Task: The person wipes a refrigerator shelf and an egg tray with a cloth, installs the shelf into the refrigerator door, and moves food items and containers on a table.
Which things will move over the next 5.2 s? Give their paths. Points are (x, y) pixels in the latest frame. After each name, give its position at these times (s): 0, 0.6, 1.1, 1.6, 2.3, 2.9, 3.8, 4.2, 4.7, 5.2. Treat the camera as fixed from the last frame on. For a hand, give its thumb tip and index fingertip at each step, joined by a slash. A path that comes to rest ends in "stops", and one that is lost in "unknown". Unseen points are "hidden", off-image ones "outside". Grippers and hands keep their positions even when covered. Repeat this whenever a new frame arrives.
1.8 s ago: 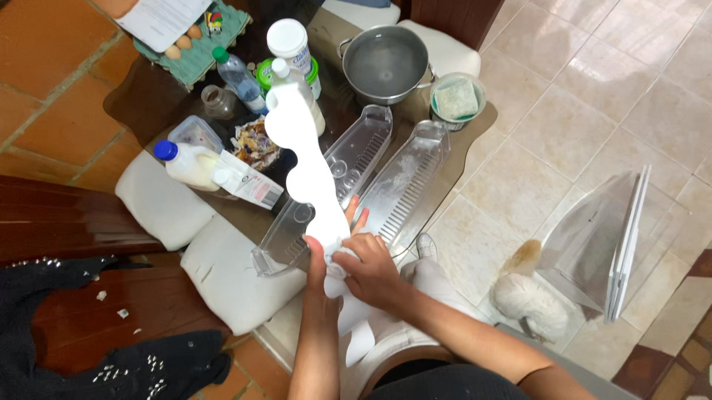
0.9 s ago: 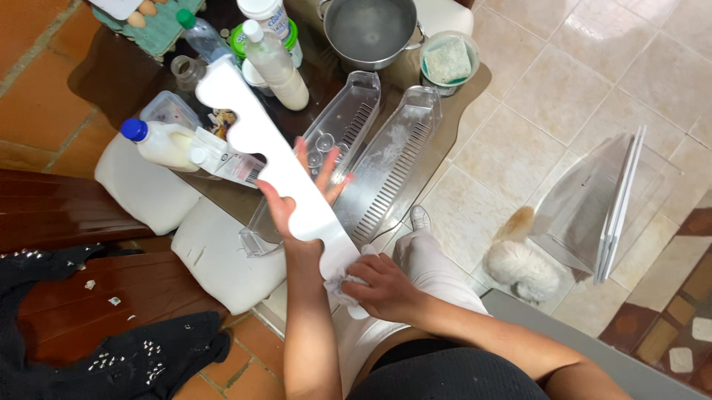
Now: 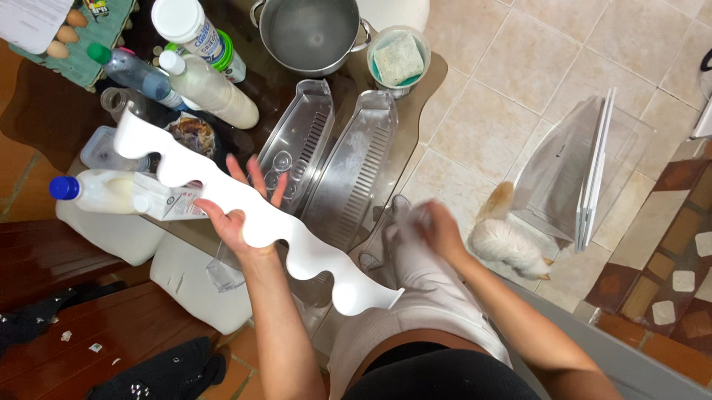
white wavy plastic divider: (249, 213) (266, 206) (257, 228) (282, 250) (322, 191) (336, 198) (330, 181) (308, 135) (202, 152) (287, 194)
white cloth: (412, 226) (410, 128) (409, 118) stops
left hand: (199, 203)/(217, 166) (206, 211)/(232, 175) (241, 233)/(249, 228) (255, 255)/(263, 278) (330, 197)/(335, 168) (335, 220)/(327, 204) (293, 263)/(296, 241) (315, 220)/(287, 211) (281, 210)/(246, 210) (223, 279)/(185, 304)
right hand: (416, 223)/(423, 208) (420, 135)/(434, 105) (410, 93)/(400, 103) (376, 156)/(364, 162) (369, 148)/(363, 122) (369, 135)/(365, 147) (342, 127)/(348, 125) (307, 104)/(315, 115) (154, 120)/(180, 133) (237, 250)/(238, 249)

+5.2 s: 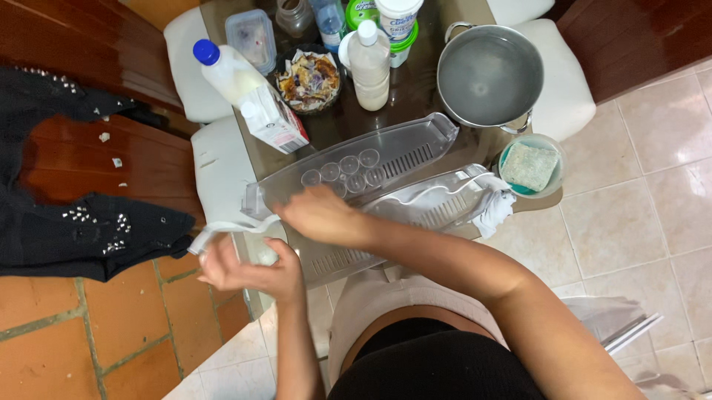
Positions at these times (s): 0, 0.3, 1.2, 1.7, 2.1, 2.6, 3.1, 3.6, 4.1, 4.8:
white wavy plastic divider: (358, 207) (387, 224) (396, 236) (398, 236) (404, 237) (405, 237) (333, 186) (306, 167) (160, 216) (391, 234)
left hand: (262, 235)/(225, 238) (279, 259)/(264, 235) (267, 274)/(271, 270) (267, 276)/(272, 270) (267, 274)/(273, 269) (272, 274)/(273, 267) (311, 241)/(286, 205) (331, 199)/(304, 167) (236, 214)/(201, 209) (265, 290)/(260, 280)
right hand: (288, 217)/(289, 216) (333, 236)/(332, 240) (344, 254)/(331, 250) (340, 250)/(331, 251) (342, 253)/(334, 255) (343, 252)/(336, 256) (316, 272)/(305, 267) (315, 278)/(308, 276) (324, 237)/(309, 223) (435, 225)/(417, 222)

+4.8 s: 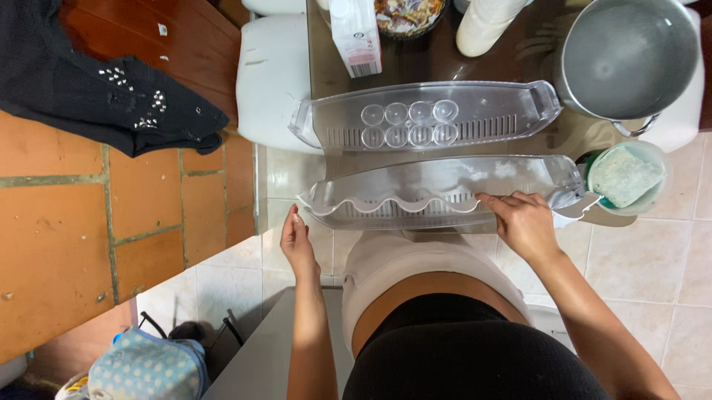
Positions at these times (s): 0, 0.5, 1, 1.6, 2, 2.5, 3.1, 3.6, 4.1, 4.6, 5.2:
left hand: (297, 217)/(293, 206) (301, 214)/(301, 202) (305, 206)/(300, 197) (299, 208)/(303, 197) (304, 209)/(304, 200) (305, 211)/(305, 202) (311, 210)/(308, 205) (317, 218)/(306, 210) (319, 218)/(306, 211) (336, 222)/(316, 223) (336, 237)/(322, 224)
right hand: (497, 209)/(479, 199) (499, 218)/(482, 208) (497, 214)/(484, 207) (499, 206)/(491, 204) (498, 205)/(486, 199) (559, 200)/(592, 189) (546, 199)/(574, 188) (521, 214)/(556, 192) (516, 212)/(546, 189) (505, 220)/(512, 223) (483, 230)/(482, 228)

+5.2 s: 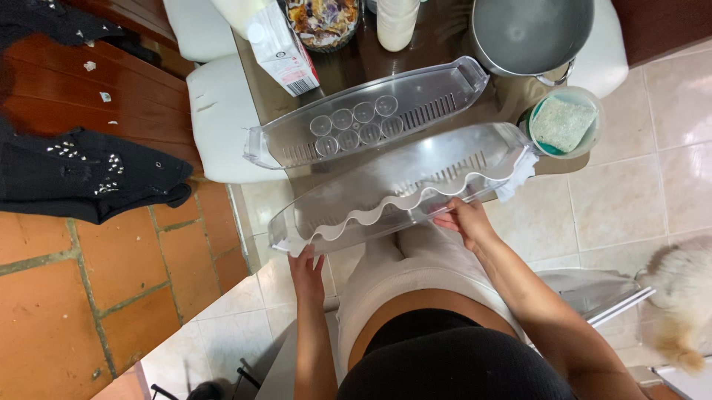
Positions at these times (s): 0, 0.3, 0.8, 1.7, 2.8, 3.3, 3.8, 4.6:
white wavy plastic divider: (403, 201) (379, 204) (396, 191) (452, 340) (522, 364) (488, 349) (438, 343) (330, 358)
clear refrigerator door shelf: (398, 187) (375, 188) (384, 181) (450, 367) (525, 382) (488, 368) (436, 359) (317, 367)
gray refrigerator door: hidden hidden hidden outside outside outside (250, 371) (193, 346)
left hand: (310, 248)/(296, 240) (287, 265)/(277, 254) (345, 296)/(320, 287) outside outside outside outside outside
right hand: (446, 204)/(445, 203) (428, 204)/(426, 201) (447, 163)/(445, 131) (451, 335)/(476, 307) outside outside/(280, 389) (333, 327)/(286, 316) (316, 316)/(307, 271)

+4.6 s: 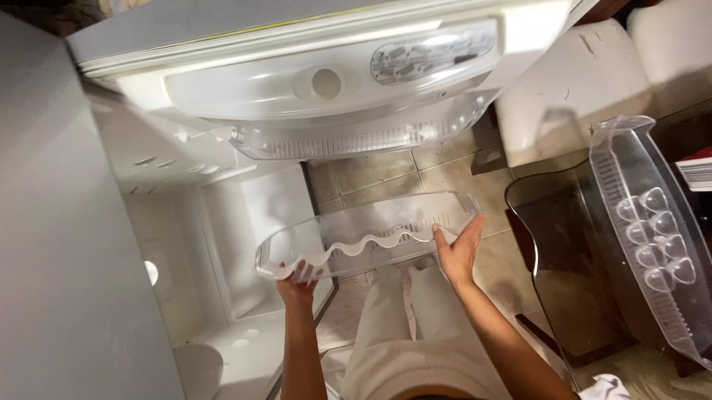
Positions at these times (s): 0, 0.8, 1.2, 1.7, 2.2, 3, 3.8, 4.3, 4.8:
white wavy plastic divider: (367, 241) (375, 154) (377, 150) (375, 141) (373, 131) (367, 119) (367, 122) (369, 124) (370, 129)
clear refrigerator door shelf: (367, 233) (375, 148) (376, 145) (374, 134) (367, 129) (363, 118) (368, 122) (369, 123) (367, 129)
left hand: (283, 262)/(287, 264) (311, 181)/(302, 175) (318, 175)/(306, 169) (326, 165)/(322, 163) (319, 160)/(320, 160) (319, 156)/(317, 154) (322, 154)/(317, 159) (319, 154)/(316, 158) (321, 164)/(305, 161)
right hand: (432, 229)/(479, 213) (427, 145)/(433, 139) (425, 144)/(432, 142) (422, 138)/(431, 131) (420, 129)/(434, 122) (416, 108)/(428, 101) (409, 109)/(426, 108) (410, 116)/(430, 103) (413, 115)/(432, 90)

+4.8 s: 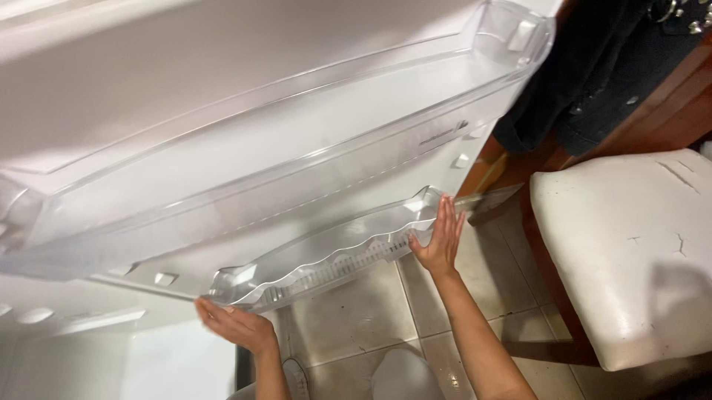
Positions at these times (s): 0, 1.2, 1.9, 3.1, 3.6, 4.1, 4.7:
clear refrigerator door shelf: (329, 253) (339, 254) (345, 250) stops
left hand: (227, 310)/(198, 301) (237, 304)/(210, 294) (198, 391)/(225, 370) unknown
right hand: (409, 235)/(442, 198) (420, 232)/(441, 204) (459, 268)/(472, 235) outside/(293, 379) unknown

